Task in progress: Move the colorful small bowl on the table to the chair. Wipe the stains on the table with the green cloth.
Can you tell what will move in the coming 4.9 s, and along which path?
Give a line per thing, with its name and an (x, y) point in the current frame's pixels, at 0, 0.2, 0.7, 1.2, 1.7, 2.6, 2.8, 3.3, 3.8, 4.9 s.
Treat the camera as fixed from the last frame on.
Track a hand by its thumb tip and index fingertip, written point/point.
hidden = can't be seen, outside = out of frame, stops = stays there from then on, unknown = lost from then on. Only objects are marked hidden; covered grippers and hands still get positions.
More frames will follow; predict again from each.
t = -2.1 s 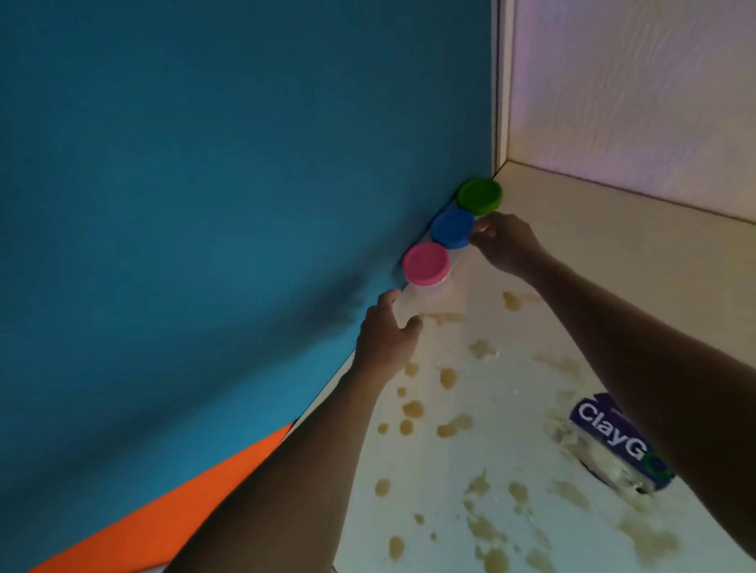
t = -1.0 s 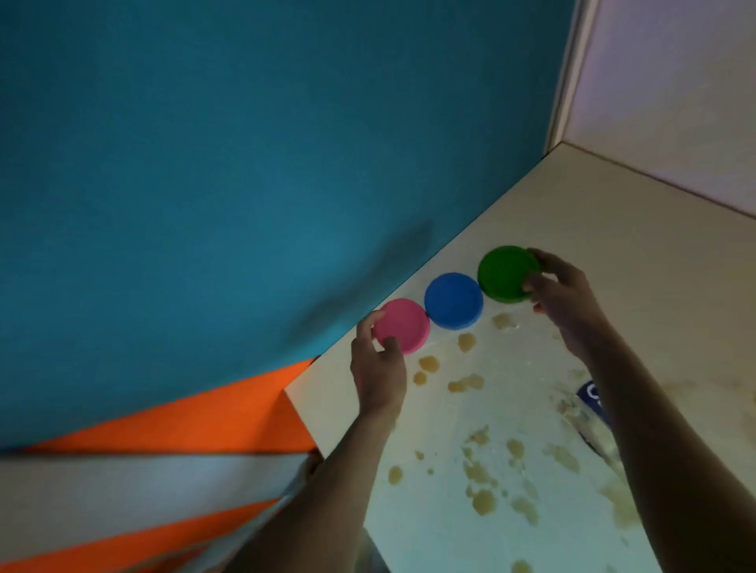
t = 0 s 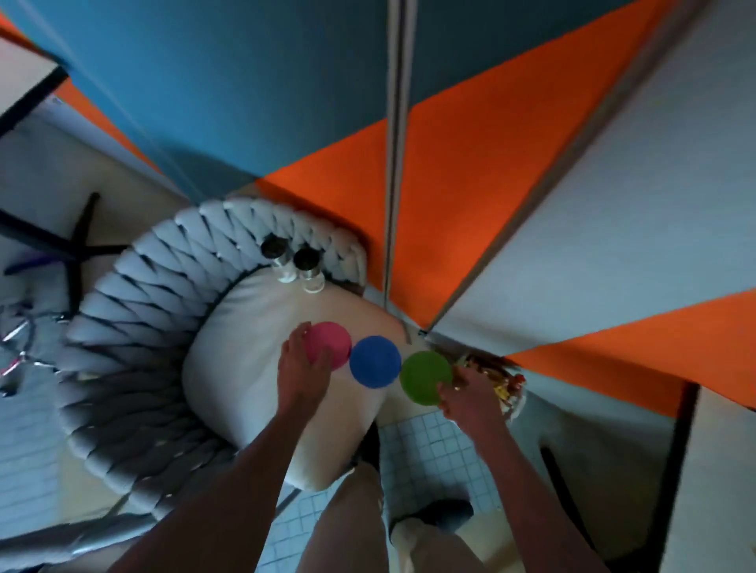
set of small containers with pink, blue and green lids: (376, 362) (315, 333) (280, 294) stops
left hand: (327, 349)/(310, 325) (273, 324)/(254, 305) (248, 291)/(235, 276) (259, 319)/(237, 307) (301, 451)/(279, 428) outside outside outside outside outside
right hand: (436, 385)/(441, 379) (369, 352)/(377, 334) (315, 312)/(326, 299) (319, 331)/(333, 312) (331, 430)/(336, 395) outside outside outside outside outside

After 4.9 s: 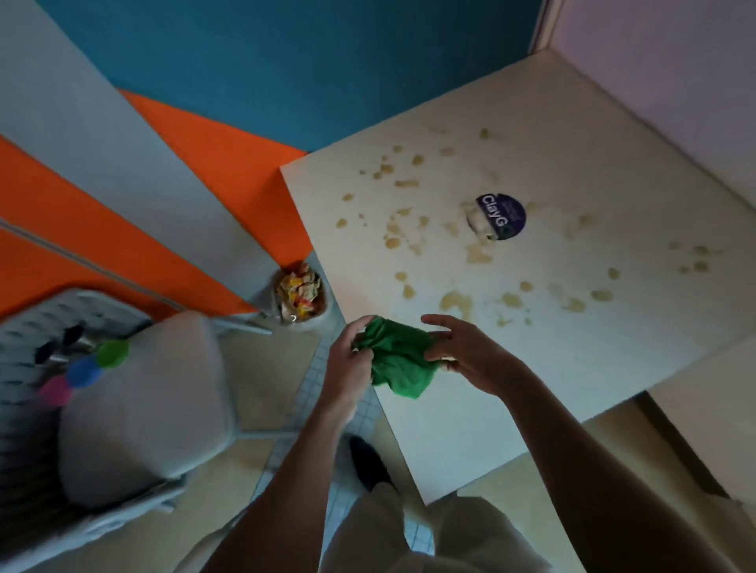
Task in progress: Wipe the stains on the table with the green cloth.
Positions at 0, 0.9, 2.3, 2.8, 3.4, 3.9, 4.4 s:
green cloth: (399, 356) (421, 361) (511, 353) (478, 313) (401, 326) (425, 238) (386, 232)
left hand: (366, 357)/(377, 319) (424, 396)/(436, 365) (537, 374)/(535, 339) (503, 321)/(487, 292) (424, 325)/(395, 308) (449, 238)/(431, 219) (408, 227)/(385, 215)
right hand: (428, 362)/(419, 328) (524, 348)/(518, 336) (563, 329)/(560, 300) (563, 328)/(560, 299) (521, 274)/(515, 247) (491, 228)/(484, 202) (483, 218)/(480, 201)

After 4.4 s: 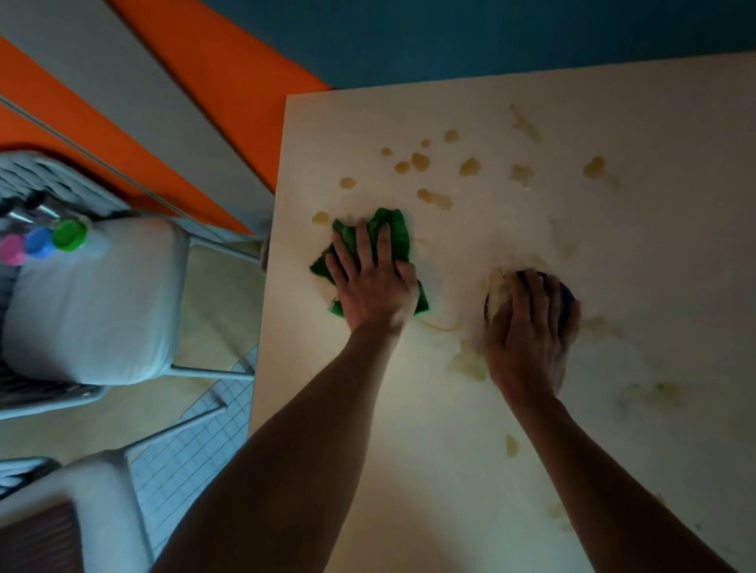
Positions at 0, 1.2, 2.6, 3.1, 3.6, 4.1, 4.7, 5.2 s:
green cloth: (370, 259) (335, 167) (400, 290) (431, 312) (406, 370) (309, 265) (431, 110) (480, 110)
left hand: (401, 265)/(383, 230) (360, 167)/(341, 141) (419, 307)/(432, 273) (459, 332)/(469, 297) (422, 398)/(441, 365) (333, 263)/(314, 236) (461, 101)/(434, 78) (419, 102)/(420, 80)
right hand: (510, 307)/(523, 276) (512, 185)/(523, 149) (530, 261)/(535, 228) (541, 307)/(546, 271) (532, 345)/(543, 306) (526, 258)/(536, 228) (547, 157)/(551, 135) (478, 92)/(474, 86)

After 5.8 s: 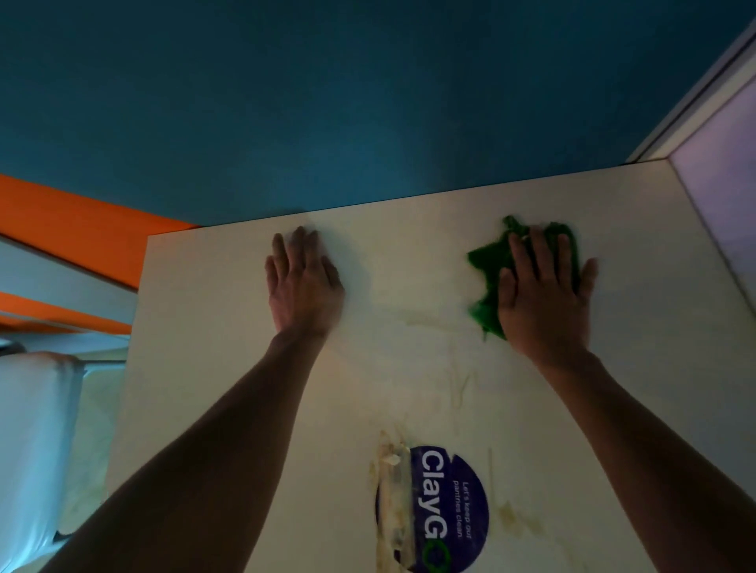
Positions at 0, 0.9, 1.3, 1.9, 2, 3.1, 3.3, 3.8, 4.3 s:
green cloth: (522, 274) (484, 273) (500, 312) (500, 337) (472, 354) (461, 548) outside outside outside
left hand: (322, 259)/(306, 231) (371, 264)/(360, 234) (331, 372)/(311, 332) (327, 373)/(310, 332) (325, 375)/(309, 334) (342, 485)/(331, 433) (348, 531)/(335, 475) outside/(364, 529) outside/(517, 557)
right hand: (509, 271)/(519, 238) (461, 277)/(470, 245) (478, 315)/(485, 279) (481, 342)/(492, 303) (446, 360)/(461, 319) (437, 565)/(451, 497) outside/(515, 568) outside outside

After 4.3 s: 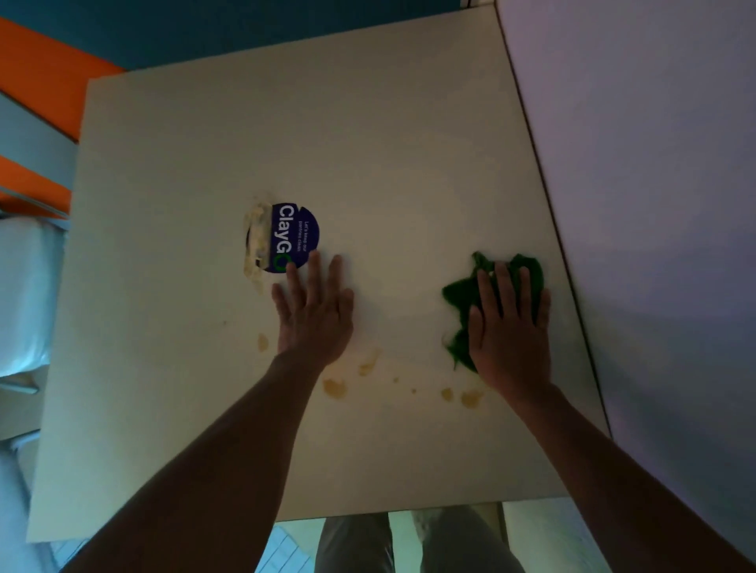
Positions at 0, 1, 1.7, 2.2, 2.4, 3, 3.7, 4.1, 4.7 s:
green cloth: (494, 305) (429, 290) (499, 376) (402, 388) (359, 336) (267, 399) (321, 419) (250, 429) (311, 407)
left hand: (345, 289)/(332, 256) (346, 289)/(331, 254) (232, 392)/(215, 358) (218, 391)/(211, 359) (202, 387)/(190, 354) (197, 391)/(186, 356) (182, 402)/(182, 368) (159, 431)/(153, 396) (152, 438)/(148, 399)
right hand: (481, 308)/(492, 274) (415, 299)/(423, 264) (476, 382)/(496, 344) (385, 397)/(401, 356) (337, 346)/(359, 311) (258, 415)/(262, 375) (308, 433)/(316, 390) (234, 443)/(244, 402) (294, 417)/(308, 376)

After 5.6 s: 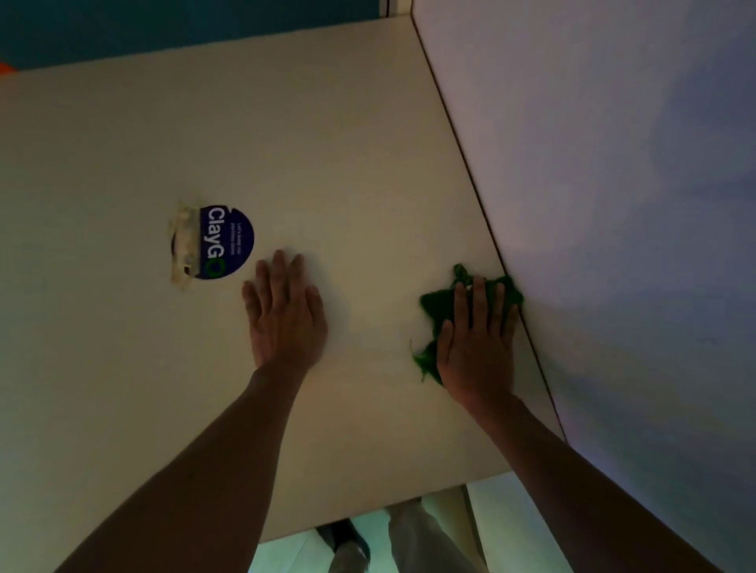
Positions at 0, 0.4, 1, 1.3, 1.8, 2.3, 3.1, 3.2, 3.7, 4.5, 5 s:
green cloth: (468, 319) (433, 208) (401, 96) (386, 68) (341, 96) (231, 92) (130, 88) (144, 101) (309, 199) (390, 215) (506, 404)
left hand: (308, 290)/(291, 257) (320, 228)/(296, 200) (301, 130)/(282, 107) (296, 131)/(281, 107) (254, 126)/(244, 115) (120, 130)/(87, 113) (111, 134)/(87, 118) (111, 135)/(87, 118) (164, 160)/(144, 144) (269, 224)/(259, 198) (283, 287)/(271, 257)
right hand: (451, 322)/(467, 288) (418, 211)/(429, 183) (389, 97)/(399, 76) (368, 71)/(381, 55) (325, 97)/(339, 81) (212, 97)/(220, 79) (116, 94)/(119, 83) (132, 105)/(135, 97) (299, 206)/(301, 184) (379, 222)/(387, 196) (495, 411)/(499, 374)

